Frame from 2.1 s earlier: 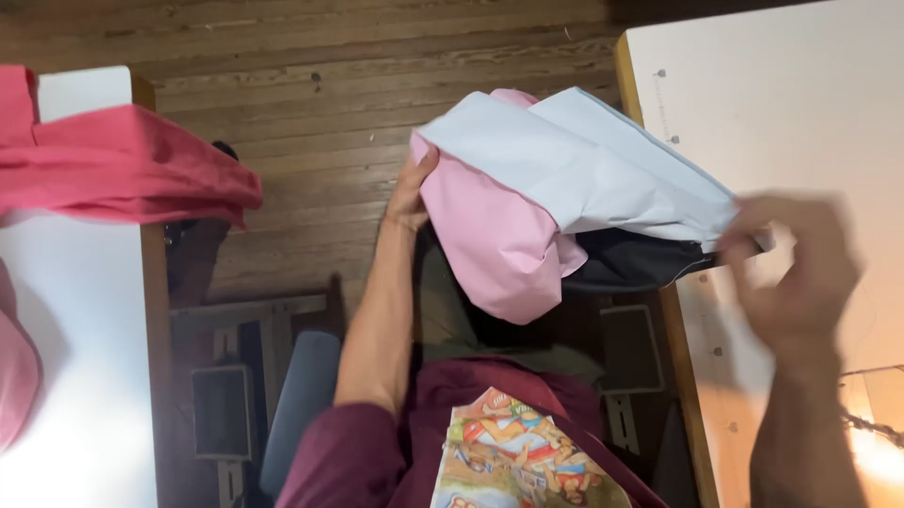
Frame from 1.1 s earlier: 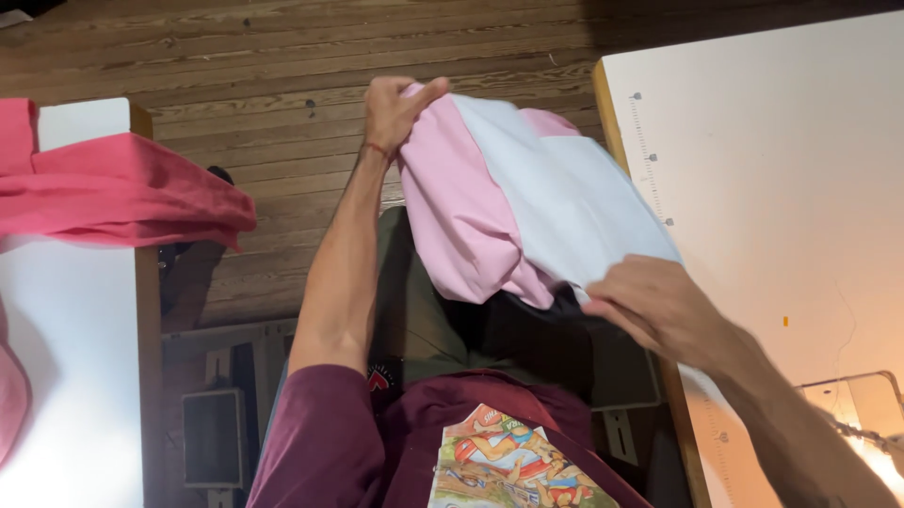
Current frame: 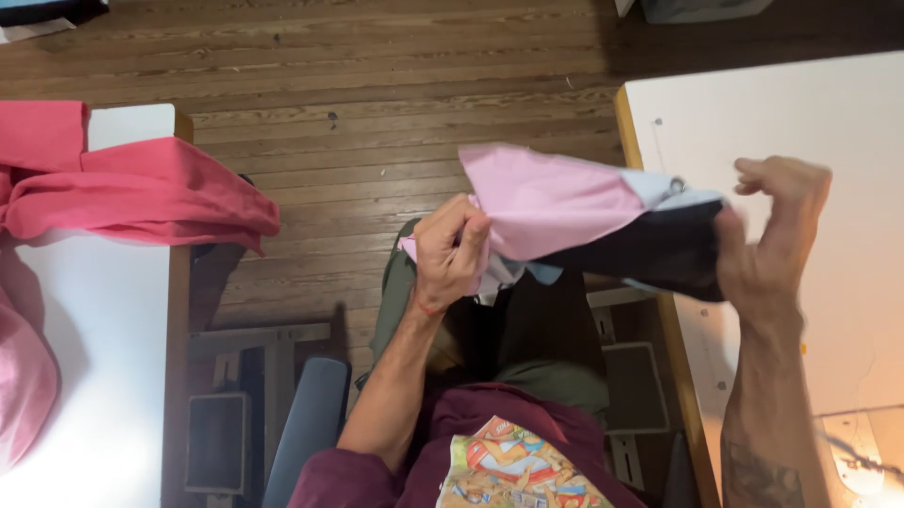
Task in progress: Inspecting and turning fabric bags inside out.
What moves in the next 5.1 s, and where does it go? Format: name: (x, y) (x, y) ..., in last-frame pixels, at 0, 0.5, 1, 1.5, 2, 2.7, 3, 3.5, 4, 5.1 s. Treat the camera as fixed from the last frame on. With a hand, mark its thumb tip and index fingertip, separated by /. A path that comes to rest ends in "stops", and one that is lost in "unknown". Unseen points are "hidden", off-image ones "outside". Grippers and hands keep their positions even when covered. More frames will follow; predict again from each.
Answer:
pink, white, blue and black fabric bag: (579, 223) (510, 210) (522, 235) (526, 272) (530, 280) (512, 221) (552, 241) (534, 283) (524, 300) (540, 298)
left hand: (486, 217)/(480, 232) (566, 296)/(572, 264) (558, 337)/(566, 345) (500, 274)/(499, 279) (491, 249)/(498, 238) (392, 256)/(382, 237) (434, 258)/(427, 245) (510, 254)/(488, 222) (513, 249)/(501, 226) (514, 254)/(518, 222)
right hand: (714, 203)/(742, 168) (604, 309)/(597, 316) (623, 311)/(576, 286) (570, 280)/(550, 273) (585, 201)/(587, 196) (658, 175)/(662, 168) (608, 253)/(647, 201) (567, 243)/(579, 214) (553, 266)/(551, 218) (579, 275)/(616, 253)

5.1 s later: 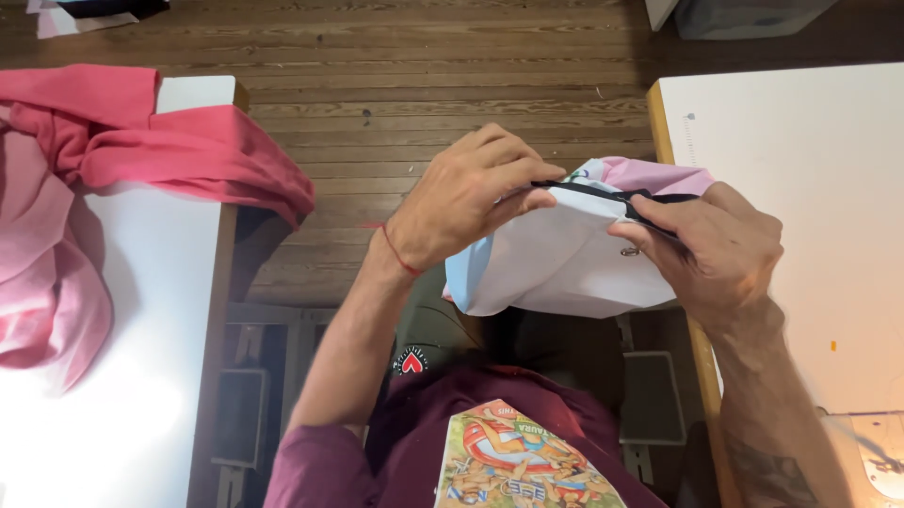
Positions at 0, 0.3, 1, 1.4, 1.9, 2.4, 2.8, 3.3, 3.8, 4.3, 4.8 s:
pink, white, blue and black fabric bag: (572, 243) (568, 243) (581, 243) (577, 238) (577, 227) (590, 225) (667, 286) (679, 303) (662, 248) (619, 259) (621, 268)
left hand: (551, 198)/(558, 168) (569, 186)/(557, 159) (553, 162)/(550, 131) (550, 161)/(534, 133) (543, 199)/(505, 134) (596, 331)/(596, 279) (587, 254)/(599, 223) (570, 250)/(576, 239) (606, 264)/(601, 260) (492, 265)/(488, 243) (444, 223)/(447, 242)
right hand: (609, 227)/(645, 203) (630, 246)/(663, 239) (626, 204)/(623, 162) (660, 157)/(649, 152) (611, 189)/(629, 157) (683, 237)/(691, 211) (876, 330)/(865, 327) unknown

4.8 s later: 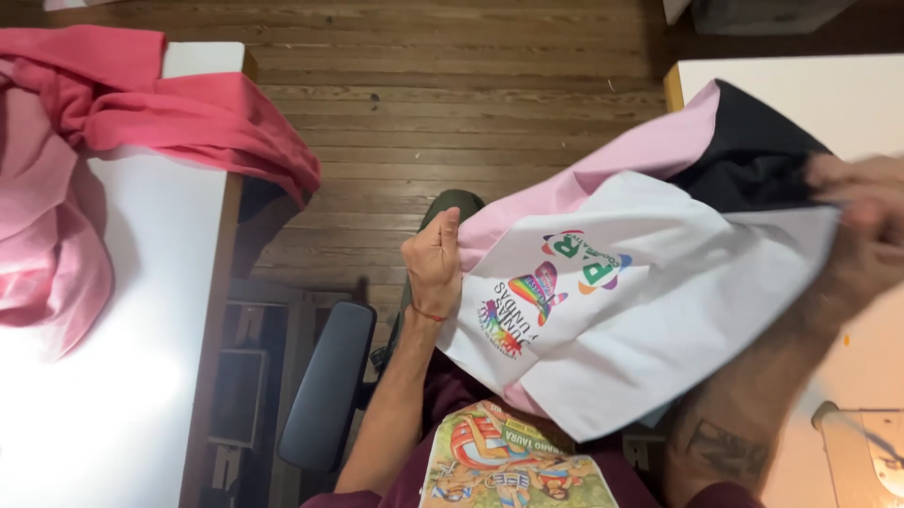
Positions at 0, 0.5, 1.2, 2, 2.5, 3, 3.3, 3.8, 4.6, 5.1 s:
pink, white, blue and black fabric bag: (636, 261) (633, 277) (671, 245) (657, 231) (627, 241) (598, 259) (603, 256) (622, 224) (607, 248) (613, 241)
left hand: (455, 211)/(457, 231) (467, 236)/(464, 234) (584, 323)/(585, 319) (614, 301)/(667, 276) (600, 267)/(621, 255) (514, 230)/(488, 201) (527, 246)/(516, 202) (586, 349)/(624, 328) (593, 322)/(578, 297) (586, 320)/(586, 303)
right hand: (814, 211)/(791, 202) (878, 302)/(835, 273) (722, 387)/(748, 359) (679, 319)/(702, 301) (664, 298)/(689, 280) (678, 282)/(709, 261) (644, 299)/(670, 282) (665, 392)/(637, 391) (616, 473)/(608, 432) (635, 432)/(617, 422)

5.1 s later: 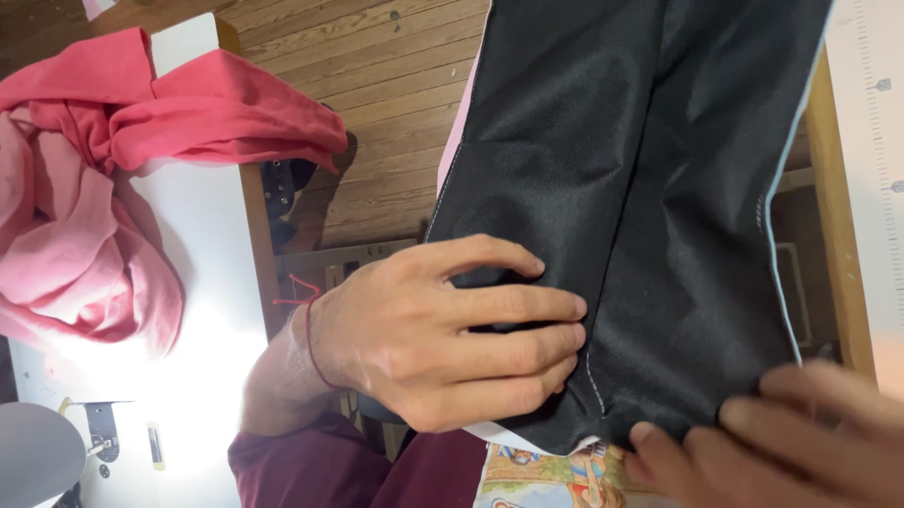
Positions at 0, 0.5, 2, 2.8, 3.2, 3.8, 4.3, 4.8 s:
pink, white, blue and black fabric bag: (621, 219) (586, 185) (596, 208) (608, 258) (619, 280) (617, 262) (601, 233) (550, 206)
left hand: (555, 377)/(555, 353) (540, 346)/(558, 287) (446, 347)/(464, 341) (327, 264)/(428, 245) (277, 311)/(419, 291) outside/(397, 435) (445, 448)/(428, 425) (513, 411)/(544, 357)
right hand: (668, 445)/(641, 440) (625, 323)/(645, 298) (751, 458)/(690, 385) outside/(852, 295) (836, 461)/(877, 438) outside/(820, 498) (777, 447)/(713, 427) (751, 383)/(715, 359)

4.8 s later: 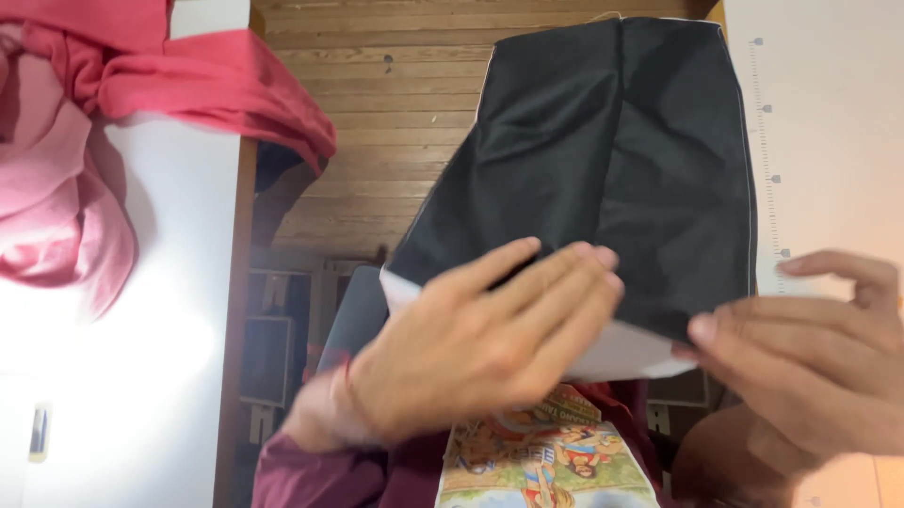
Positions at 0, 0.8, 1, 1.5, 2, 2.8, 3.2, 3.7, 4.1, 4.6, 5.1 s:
pink, white, blue and black fabric bag: (600, 190) (550, 234) (555, 228) (551, 176) (514, 152) (548, 116) (586, 116) (582, 96) (605, 104) (612, 113) (600, 211)
left hand: (577, 327)/(613, 278) (570, 90)/(566, 52) (556, 57)/(551, 39) outside outside outside outside outside (488, 51)/outside (472, 140)/(465, 100) (624, 364)/(630, 364)
right hand: (724, 362)/(705, 330) (691, 54)/(700, 74) (729, 25)/(753, 13) (648, 299)/(642, 276) (634, 232)/(663, 206) (731, 191)/(750, 195) (871, 168)/(843, 160) (782, 124)/(823, 93) (865, 97)/(846, 119) (894, 141)/(891, 151) (855, 259)/(842, 243)

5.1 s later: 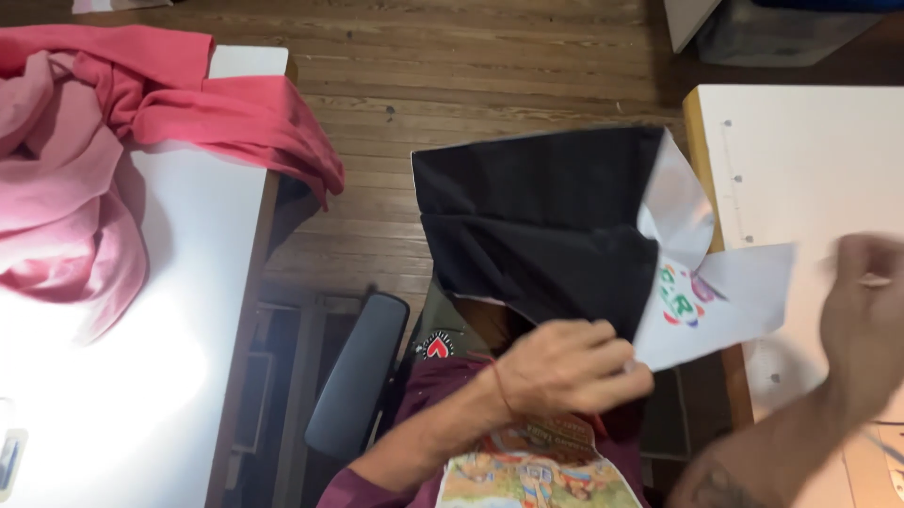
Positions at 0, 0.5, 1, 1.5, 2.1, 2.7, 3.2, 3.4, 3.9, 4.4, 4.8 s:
pink, white, blue and black fabric bag: (593, 240) (591, 250) (613, 209) (642, 201) (669, 230) (657, 218) (690, 259) (705, 235) (680, 215) (642, 237) (654, 200)
left hand: (623, 376)/(628, 375) (657, 175)/(690, 164) (570, 224)/(597, 198) (639, 283)/(655, 251) (640, 332)/(657, 311) (621, 321)/(595, 320) (630, 369)/(598, 362) (632, 327)/(616, 317) (648, 321)/(619, 320) (578, 168)/(580, 144) (567, 126)/(566, 112)
right hand: (806, 282)/(793, 269) (693, 257)/(715, 250) (677, 211)/(685, 173) (683, 317)/(710, 270) (707, 405)/(722, 374) (682, 379)/(728, 350) (711, 436)/(756, 425) (729, 387)/(752, 381) (753, 327)/(728, 276) (744, 172)/(768, 142) (788, 101)/(818, 78)

